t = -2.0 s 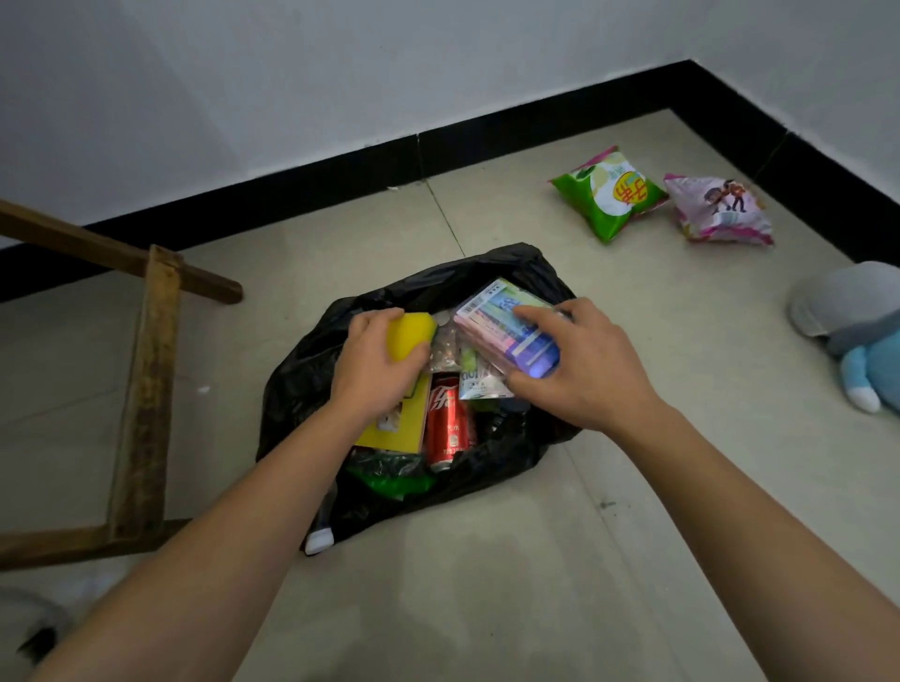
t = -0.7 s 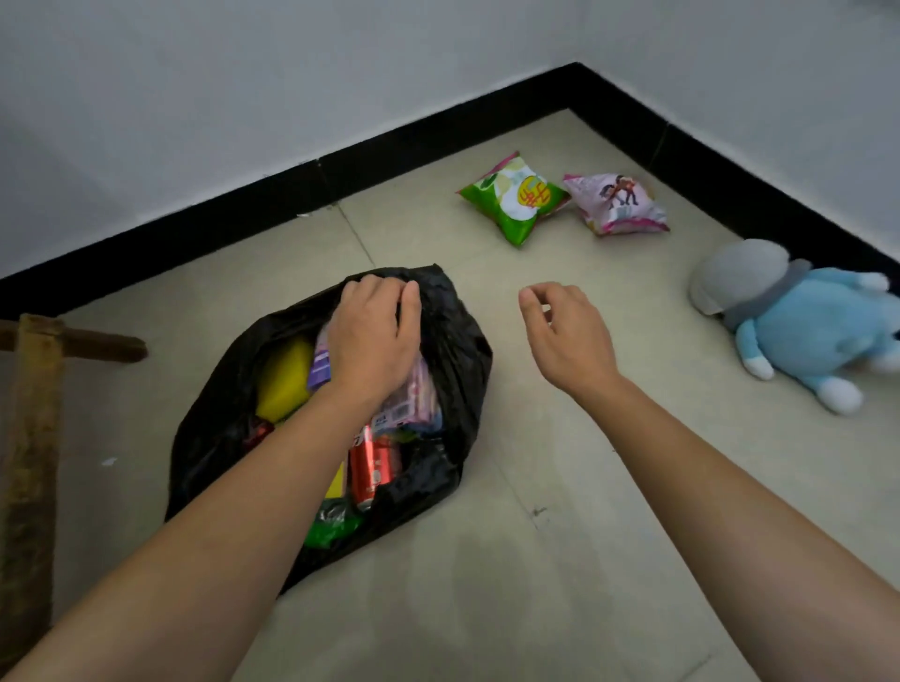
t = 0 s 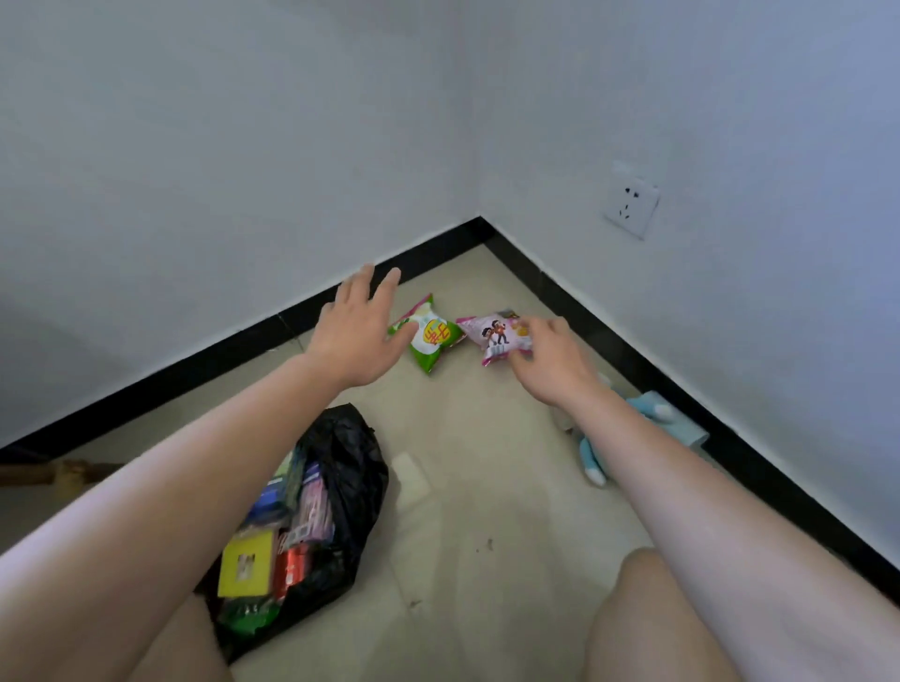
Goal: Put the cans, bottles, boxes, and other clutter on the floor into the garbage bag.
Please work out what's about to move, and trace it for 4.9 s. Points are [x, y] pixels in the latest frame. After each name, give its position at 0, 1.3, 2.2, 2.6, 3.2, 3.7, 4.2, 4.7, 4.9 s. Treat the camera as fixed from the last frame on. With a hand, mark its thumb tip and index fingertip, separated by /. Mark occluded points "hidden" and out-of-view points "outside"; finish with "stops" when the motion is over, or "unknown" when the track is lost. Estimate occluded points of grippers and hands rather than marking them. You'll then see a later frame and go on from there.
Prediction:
black garbage bag: [302, 520] [302, 520] [302, 520] [302, 520] [302, 520] [308, 502] [273, 511] [264, 510] [273, 516]
green snack bag: [427, 333] [432, 367] [130, 448] [208, 600] [197, 596] [180, 503] stops
pink snack bag: [498, 336] [493, 380] [280, 435] [274, 532] [251, 569] [244, 594] [188, 604] [177, 578] [209, 570]
left hand: [414, 319]/[390, 266] [454, 393]/[445, 363] [146, 487]/[128, 432] [237, 624]/[219, 578] [235, 642]/[186, 575] [173, 654]/[174, 664] [84, 591]/[102, 604] [53, 584]/[84, 578] [55, 578]/[83, 566]
right hand: [510, 353]/[520, 326] [484, 406]/[505, 363] [281, 459]/[308, 387] [268, 555]/[300, 484] [259, 606]/[257, 534] [247, 624]/[254, 554] [185, 636]/[199, 563] [193, 591]/[143, 560] [203, 594]/[206, 533]

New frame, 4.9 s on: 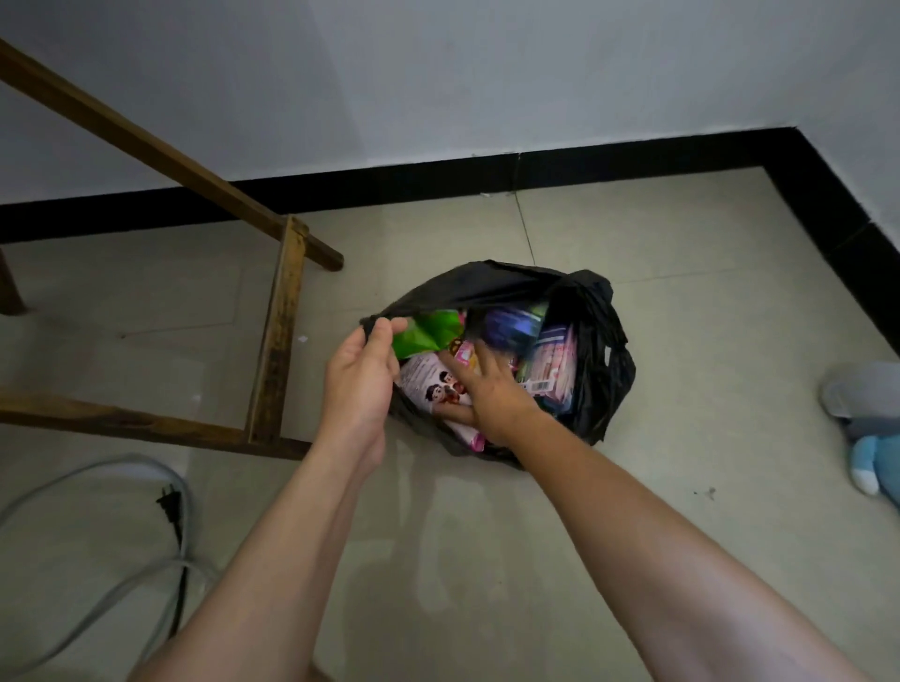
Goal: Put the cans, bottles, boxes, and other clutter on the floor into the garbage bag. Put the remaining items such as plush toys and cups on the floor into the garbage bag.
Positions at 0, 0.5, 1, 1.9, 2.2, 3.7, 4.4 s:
black garbage bag: [502, 363] [498, 366] [549, 343] [480, 369] [480, 369] [484, 377] [496, 363]
pink snack bag: [442, 387] [516, 366] stops
blue and gray plush toy: [872, 429] [872, 429] [872, 429] [872, 429] outside [518, 370] [428, 396]
left hand: [380, 320]/[408, 321] [425, 340]/[419, 317] [456, 324]/[461, 309] [693, 379]/[656, 322] [815, 482]/[786, 431] [446, 458]/[430, 463] [372, 425]/[376, 448]
right hand: [437, 407]/[443, 349] [585, 392]/[601, 408] [761, 339]/[741, 340] [876, 424]/[882, 409] outside [580, 445]/[596, 387] [455, 439]/[434, 393]

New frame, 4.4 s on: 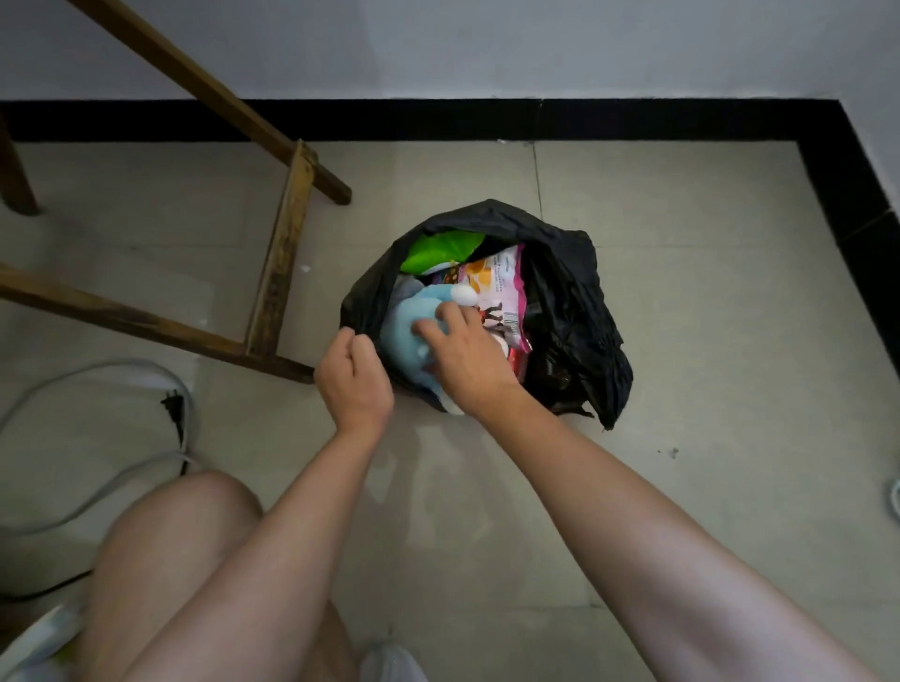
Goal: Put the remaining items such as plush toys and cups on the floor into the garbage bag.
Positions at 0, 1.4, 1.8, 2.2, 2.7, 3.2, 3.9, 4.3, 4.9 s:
black garbage bag: [489, 312] [449, 309] [449, 309] [449, 309] [449, 309] [482, 318] [486, 315] [477, 309] [477, 309]
blue and gray plush toy: [419, 333] [429, 367] stops
light blue mug: [894, 498] outside outside [781, 504] [688, 293] [483, 283] [443, 280] [461, 291] [455, 288]
left hand: [359, 346]/[360, 366] [721, 522]/[701, 475] [716, 537]/[700, 476] [715, 508]/[689, 470] [583, 283]/[575, 275] [379, 287]/[375, 261] [364, 271]/[367, 256] [432, 274]/[427, 252] [740, 511]/[749, 460]
right hand: [438, 373]/[422, 328] outside outside [799, 547]/[853, 530] [699, 314]/[747, 316] [481, 315]/[513, 275] [443, 300]/[458, 255] [495, 318]/[536, 286] [838, 627]/outside

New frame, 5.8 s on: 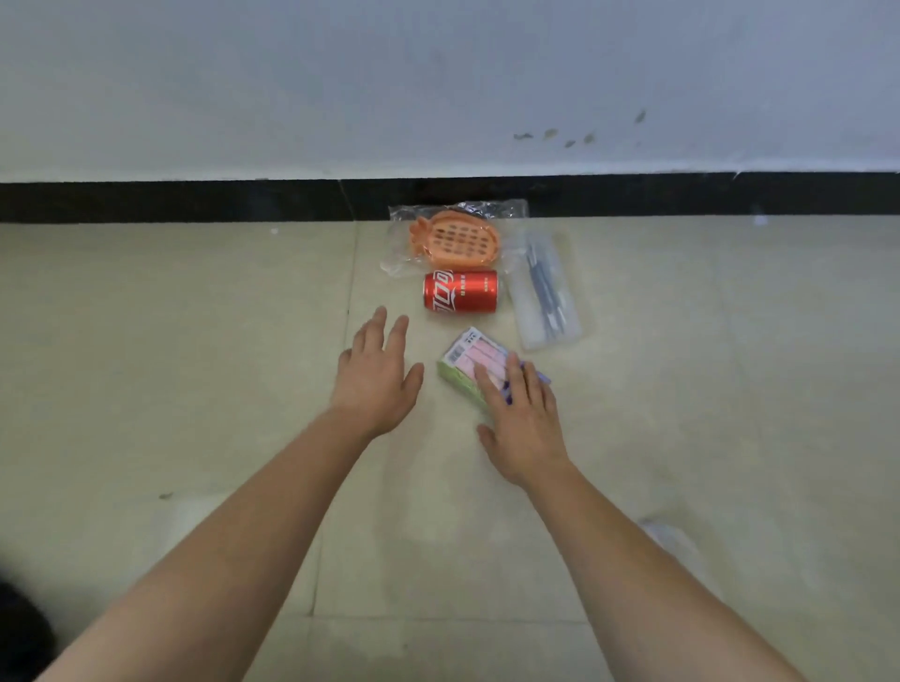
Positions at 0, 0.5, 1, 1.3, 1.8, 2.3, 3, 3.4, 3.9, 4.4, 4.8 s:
red cola can: [461, 291] [464, 298] [329, 461] [211, 511] outside outside outside outside outside outside outside
pink and green plastic box: [485, 368] [532, 429] [450, 430] [315, 460] outside outside outside outside outside outside outside
left hand: [417, 362]/[396, 313] [464, 321]/[455, 275] [341, 488]/[301, 442] [218, 509]/[176, 502] outside outside outside outside outside outside outside
right hand: [483, 425]/[482, 367] [526, 476]/[539, 431] [446, 479]/[454, 421] [304, 499]/[322, 430] outside outside outside outside outside outside outside

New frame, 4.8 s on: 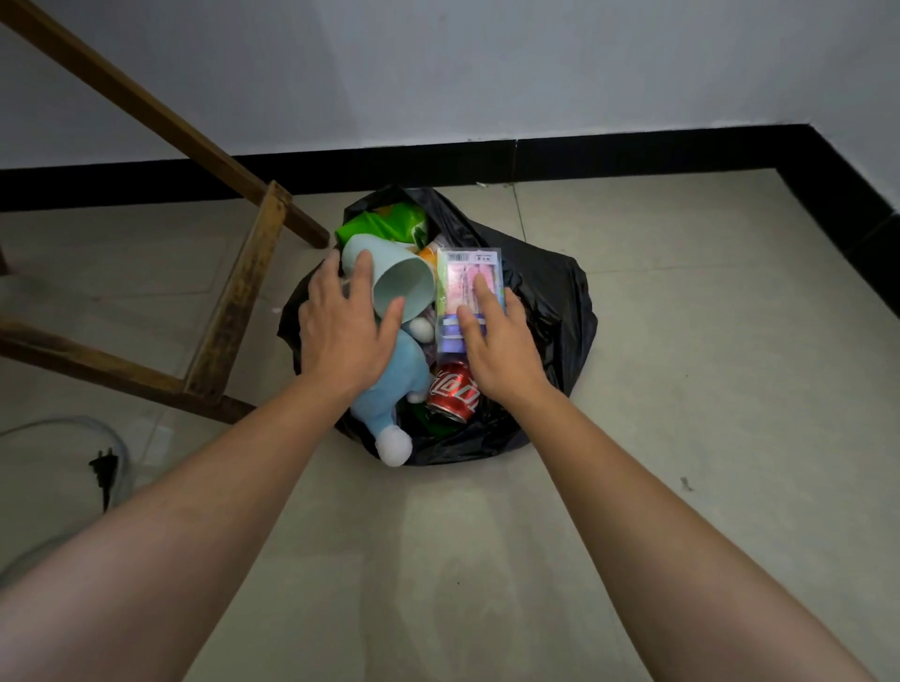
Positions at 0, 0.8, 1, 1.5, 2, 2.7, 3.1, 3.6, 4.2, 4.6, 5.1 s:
pink and green plastic box: [468, 300] [472, 304] [480, 303] [491, 299] [505, 286] stops
orange soap dish in plastic wrap: outside outside outside outside outside outside outside outside outside outside [844, 604]
left hand: [397, 298]/[362, 253] [484, 334]/[447, 282] [502, 335]/[465, 270] [517, 326]/[494, 265] [522, 288]/[498, 241] [548, 322]/[532, 258] outside outside outside outside [853, 668]/[836, 574]
right hand: [462, 310]/[480, 275] [548, 337]/[532, 357] [609, 304]/[588, 306] [543, 314]/[590, 299] [584, 302]/[582, 320] [683, 363]/[697, 342] outside outside outside outside outside

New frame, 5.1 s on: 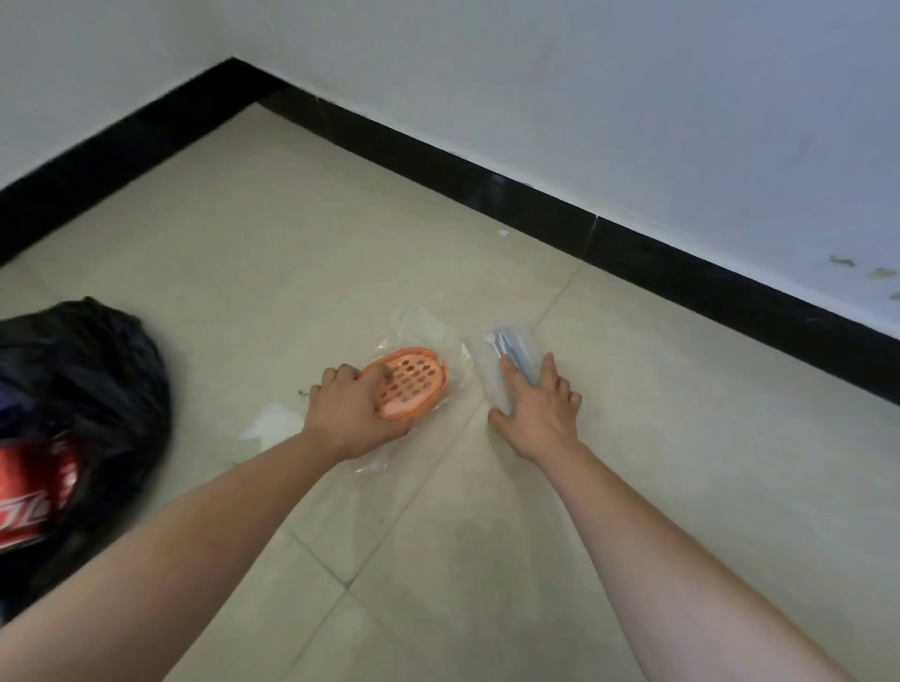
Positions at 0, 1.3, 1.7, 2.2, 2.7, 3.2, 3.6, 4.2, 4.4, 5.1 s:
black garbage bag: [70, 436] [70, 436] [70, 436] [80, 430] [52, 422] [60, 423] [77, 418] [86, 415] [78, 423] [39, 365]
orange soap dish in plastic wrap: [406, 384] outside outside outside stops
clear plastic pen case: [512, 366] outside outside outside outside outside outside stops
left hand: [414, 420]/[390, 371] [1, 483]/outside outside outside outside outside outside outside outside outside
right hand: [491, 411]/[507, 357] outside outside outside outside outside outside/[54, 300] [28, 346]/[64, 357] [76, 417]/[128, 403] [20, 348]/[19, 353]

